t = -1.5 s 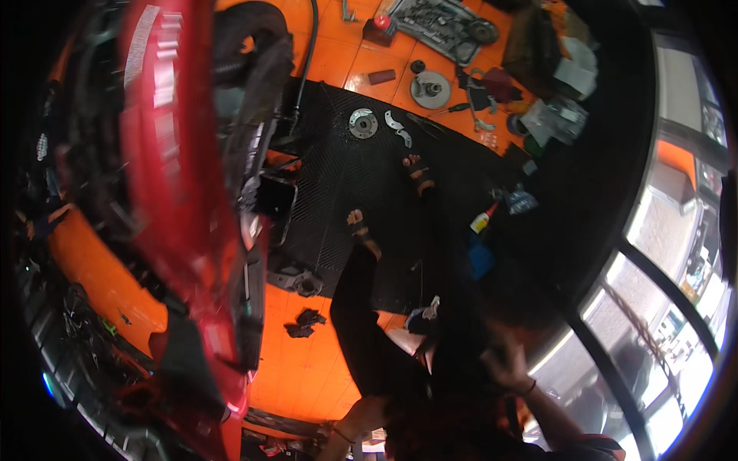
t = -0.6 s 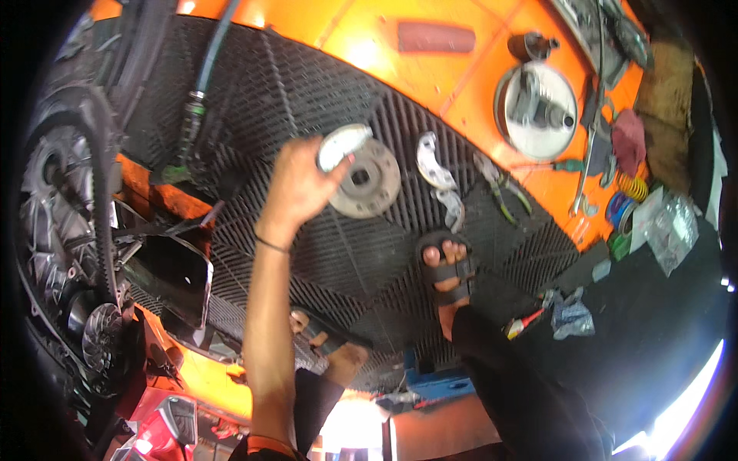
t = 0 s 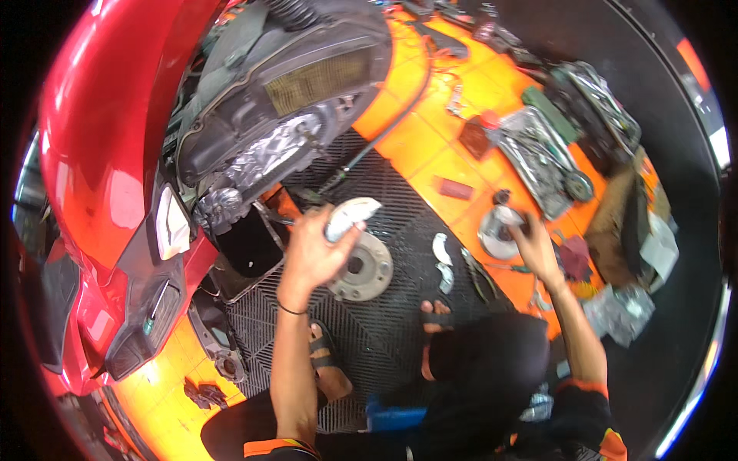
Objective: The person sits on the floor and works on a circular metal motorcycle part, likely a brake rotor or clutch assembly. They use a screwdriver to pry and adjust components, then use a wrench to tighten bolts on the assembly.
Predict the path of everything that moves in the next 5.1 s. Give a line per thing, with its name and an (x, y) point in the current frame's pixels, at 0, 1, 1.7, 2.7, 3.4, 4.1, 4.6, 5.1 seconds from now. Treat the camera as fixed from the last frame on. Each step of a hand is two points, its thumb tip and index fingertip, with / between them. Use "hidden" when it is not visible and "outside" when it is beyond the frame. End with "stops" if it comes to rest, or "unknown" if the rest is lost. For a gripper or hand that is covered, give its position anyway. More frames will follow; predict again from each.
round metal clutch plate: (360, 267) (357, 348) (364, 347) (372, 341) (379, 293) (385, 330) (386, 339) (392, 341)
curved silver clutch shoe: (351, 214) (302, 406) (318, 374) hidden (317, 309) (344, 330) (343, 333) (357, 338)
left hand: (361, 226)/(343, 219) (320, 371)/(325, 351) (343, 355)/(342, 334) (360, 335)/(357, 320) (319, 317)/(286, 292) (375, 336)/(350, 292) (365, 331)/(359, 311) (398, 350)/(370, 314)
right hand: (510, 227)/(515, 214) (358, 374)/(343, 323) (368, 364)/(357, 317) (386, 352)/(371, 300) (391, 306)/(389, 263) (393, 315)/(386, 269) (392, 329)/(386, 274) (397, 325)/(391, 269)

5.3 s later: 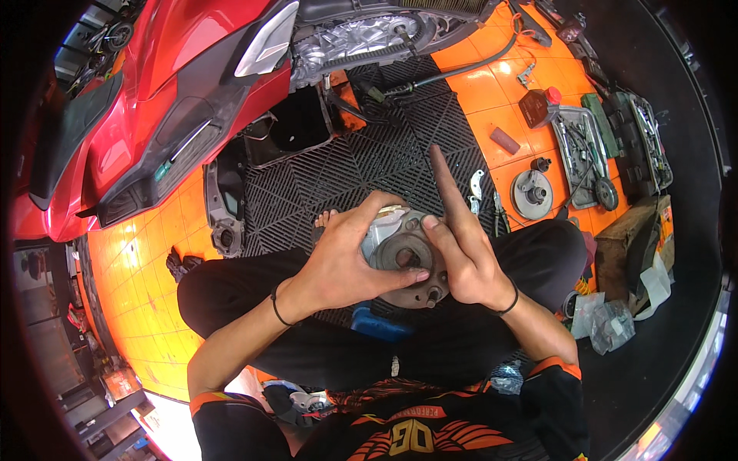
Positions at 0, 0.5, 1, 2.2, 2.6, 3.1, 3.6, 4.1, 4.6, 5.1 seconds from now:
round metal clutch plate: (406, 259) (408, 244) (408, 247) (405, 257) (264, 210) (277, 263) (347, 242) (295, 267) (344, 231) (289, 245)
curved silver clutch shoe: (382, 227) (381, 213) (386, 214) (358, 279) (224, 236) (255, 291) (318, 275) (264, 290) (317, 250) (257, 266)
curved silver clutch shoe: (474, 206) (474, 206) (474, 206) (474, 206) (474, 206) (470, 206) (519, 203) (510, 256) (521, 274) (521, 274)
left hand: (419, 272)/(404, 210) (394, 226)/(386, 179) (390, 224)/(386, 194) (342, 198)/(416, 197) (202, 199)/(262, 166) (225, 253)/(258, 213) (280, 219)/(337, 181) (252, 233)/(297, 211) (349, 248)/(306, 196) (301, 262)/(239, 220)
right hand: (434, 222)/(448, 150) (434, 213)/(457, 141) (425, 221)/(449, 148) (489, 160)/(497, 128) (522, 220)/(559, 154) (459, 216)/(483, 201) (523, 201)/(516, 189) (501, 257)/(522, 243) (531, 275)/(550, 265) (559, 281)/(558, 270)

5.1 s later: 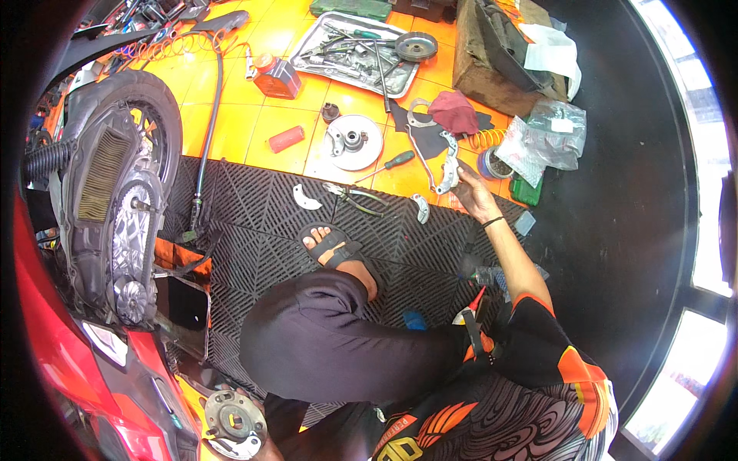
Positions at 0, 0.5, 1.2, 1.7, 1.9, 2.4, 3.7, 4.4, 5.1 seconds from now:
round metal clutch plate: (235, 421) (234, 430) (296, 432) (321, 433) (314, 449) (270, 440) (220, 444) (222, 404) (236, 429)
curved silver clutch shoe: (235, 447) (239, 458) (290, 441) (309, 441) (311, 459) (286, 456) hidden hidden (271, 451)
curved silver clutch shoe: (447, 175) (413, 170) hidden hidden hidden outside hidden hidden outside
curved silver clutch shoe: (450, 143) (450, 143) (450, 143) (450, 143) (450, 143) (450, 143) (450, 143) (450, 140) (421, 66)
left hand: (252, 420)/(203, 438) (200, 451)/(203, 409) (223, 422)/(251, 381) (253, 417)/(271, 387) (281, 447)/(300, 423) (251, 445)/(249, 415) outside/(199, 433) (216, 420)/(204, 383) (209, 450)/(193, 400)
right hand: (460, 169)/(451, 158) (446, 135)/(416, 128) outside/(180, 456) outside outside outside/(179, 415) outside (454, 149)/(465, 129) (428, 86)/(443, 29)

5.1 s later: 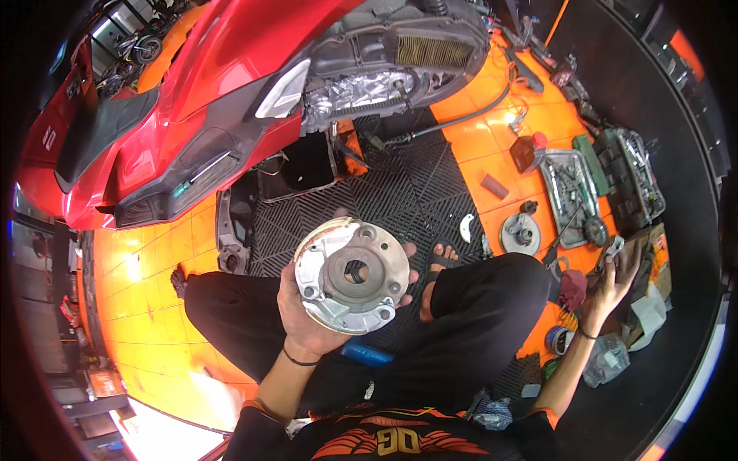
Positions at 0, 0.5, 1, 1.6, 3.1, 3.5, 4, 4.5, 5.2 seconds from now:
round metal clutch plate: (356, 272) (335, 309) (321, 311) (341, 321) (333, 312) (354, 332) (362, 382) (368, 350) (359, 357)
curved silver clutch shoe: (352, 317) (334, 354) (321, 353) (340, 361) (332, 349) (353, 372) (359, 412) (359, 386) (350, 384)
curved silver clutch shoe: (316, 251) (314, 294) (296, 296) (314, 304) (306, 295) (321, 314) (340, 365) (345, 325) (332, 340)
curved silver clutch shoe: (615, 248) (378, 274) (341, 291) (375, 299) (361, 296) (368, 320) (386, 372) (393, 351) hidden
left hand: (286, 249)/(357, 216) (278, 290)/(342, 252) (261, 292)/(316, 257) (279, 302)/(320, 264) (277, 296)/(304, 260) (294, 304)/(340, 287) (316, 348)/(363, 339) (322, 317)/(368, 313) (319, 321)/(355, 307)
right hand: (608, 259)/(634, 243) (406, 281)/(415, 204) (381, 303)/(363, 248) (372, 296)/(402, 230) (372, 311)/(425, 246) (362, 401)/(385, 307) (373, 423)/(354, 368) (376, 401)/(367, 302) (371, 405)/(323, 338)

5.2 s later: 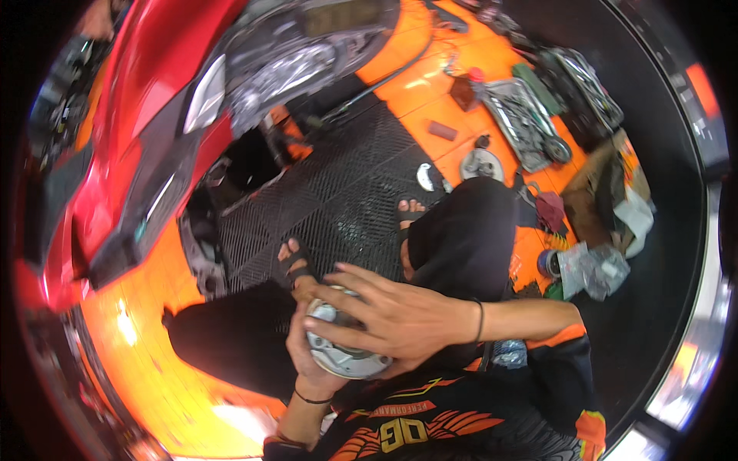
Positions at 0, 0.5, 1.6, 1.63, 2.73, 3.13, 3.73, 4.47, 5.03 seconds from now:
round metal clutch plate: (349, 334) (316, 206) (344, 232) stops
left hand: (298, 310)/(330, 286) (313, 207)/(326, 207) (338, 240)/(341, 239) (338, 240)/(341, 239) (370, 196)/(367, 195) (347, 218)/(348, 212) (237, 229)/(233, 221) (312, 346)/(313, 344) (346, 374)/(352, 376)
right hand: (380, 380)/(304, 325) (480, 219)/(508, 202) (489, 184)/(492, 165) (489, 184)/(493, 164) (385, 190)/(396, 167) (376, 195)/(379, 168) (387, 213)/(382, 197) (354, 226)/(343, 230) (292, 293)/(287, 285)

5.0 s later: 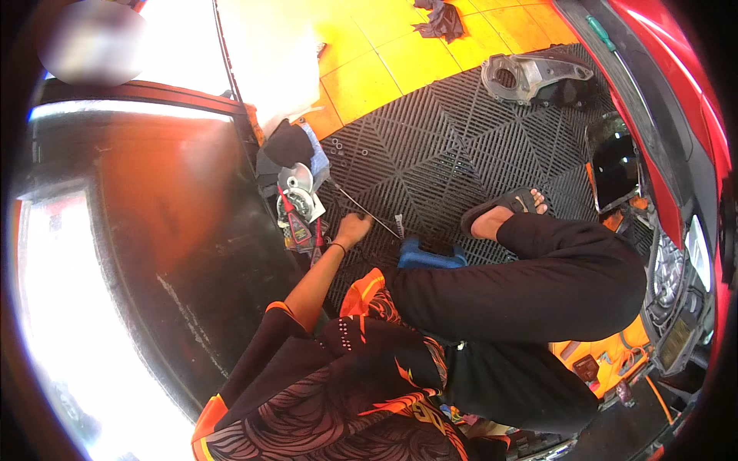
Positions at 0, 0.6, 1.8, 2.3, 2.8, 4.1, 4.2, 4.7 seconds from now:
round metal clutch plate: (537, 264) (537, 264) (537, 264) (537, 264) (537, 264) (560, 278) (560, 275) (554, 284)
long black-handled screwdriver: (363, 209) (362, 203) outside (654, 360) (557, 316) (554, 307) stops
left hand: (371, 218)/(364, 220) (349, 185)/(344, 198) (612, 21)/(600, 15) (651, 353)/(655, 344) (546, 335)/(550, 332) (561, 270)/(557, 259) (564, 269)/(557, 259) (556, 272)/(550, 263)
right hand: (483, 180)/(488, 171) (486, 183)/(495, 173) (526, 347)/(551, 346) (542, 352)/(567, 338) (535, 340)/(540, 328) (556, 280)/(565, 290) (554, 279)/(558, 288) (540, 293)/(565, 297)

